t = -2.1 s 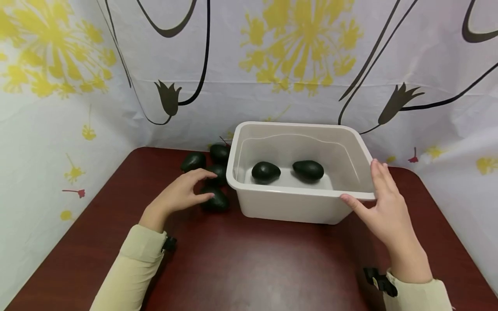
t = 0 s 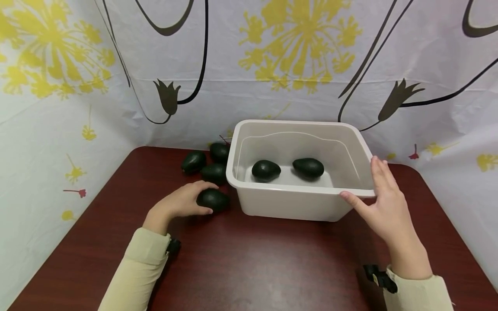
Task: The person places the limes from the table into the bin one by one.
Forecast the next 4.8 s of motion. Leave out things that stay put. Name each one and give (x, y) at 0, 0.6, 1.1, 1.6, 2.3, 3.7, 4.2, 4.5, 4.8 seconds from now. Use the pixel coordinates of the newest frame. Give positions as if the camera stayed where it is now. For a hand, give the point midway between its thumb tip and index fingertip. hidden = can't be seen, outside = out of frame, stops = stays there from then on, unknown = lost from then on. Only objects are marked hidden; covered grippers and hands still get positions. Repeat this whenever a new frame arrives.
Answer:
dark green avocado-shaped fruit: (212, 200) (206, 183) (198, 180) (192, 173) (197, 171) (261, 157) (266, 159) (289, 183) (289, 183)
left hand: (219, 199) (214, 184) (206, 180) (201, 174) (204, 173) (269, 157) (274, 159) (269, 159) (248, 155)

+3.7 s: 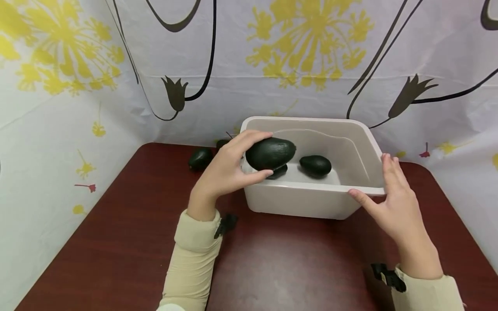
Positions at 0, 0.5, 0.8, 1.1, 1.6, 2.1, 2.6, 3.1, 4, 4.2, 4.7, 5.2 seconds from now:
dark green avocado-shaped fruit: (270, 154) (275, 157) (298, 181) stops
left hand: (277, 155) (281, 157) (276, 157) (256, 152) (224, 145) (233, 151) (234, 157) (230, 162) (231, 168) (231, 168) (229, 172) (224, 173)

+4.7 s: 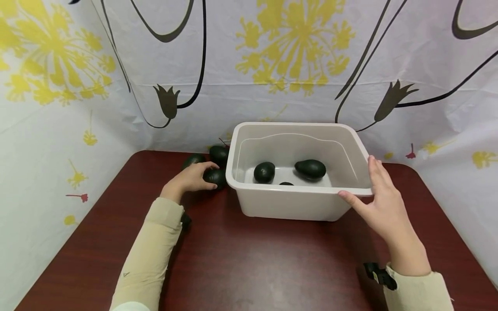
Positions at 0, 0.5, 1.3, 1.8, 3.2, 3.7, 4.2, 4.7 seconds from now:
dark green avocado-shaped fruit: (215, 178) (211, 179) (202, 179) (192, 171) (217, 153) (242, 152) (263, 160) (297, 179)
left hand: (222, 177) (217, 178) (209, 177) (201, 170) (228, 153) (251, 153) (271, 161) (264, 158)

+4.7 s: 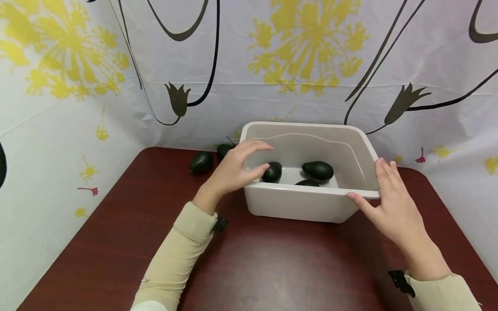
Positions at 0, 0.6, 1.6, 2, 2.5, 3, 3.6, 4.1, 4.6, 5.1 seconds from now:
dark green avocado-shaped fruit: (224, 152) (224, 152) (228, 153) (230, 152) (229, 159) (224, 165) (223, 167) (218, 169) (212, 170) (205, 170)
left hand: (274, 157) (227, 139) (235, 146) (238, 153) (237, 160) (231, 166) (232, 167) (225, 169) (219, 171) (212, 169)

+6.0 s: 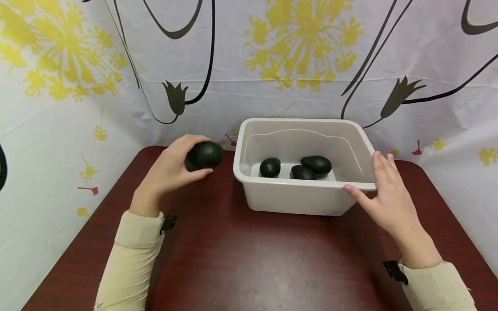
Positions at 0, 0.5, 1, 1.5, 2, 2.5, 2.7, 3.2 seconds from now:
dark green avocado-shaped fruit: (205, 155) (223, 148) (249, 146) (263, 156) (266, 171) stops
left hand: (215, 157) (232, 151) (258, 150) (274, 159) (271, 155) (241, 148) (229, 147) (210, 152)

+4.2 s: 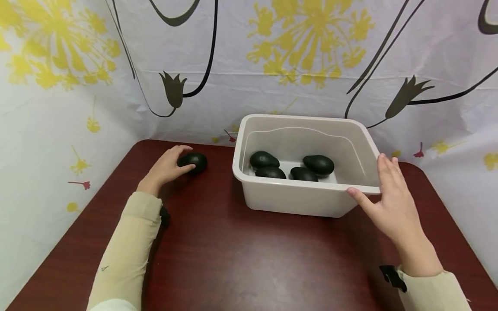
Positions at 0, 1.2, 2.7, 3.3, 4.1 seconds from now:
dark green avocado-shaped fruit: (193, 162) (198, 171) (199, 156) (224, 154) (263, 153)
left hand: (198, 158) (207, 170) (211, 157) (234, 155) (275, 153)

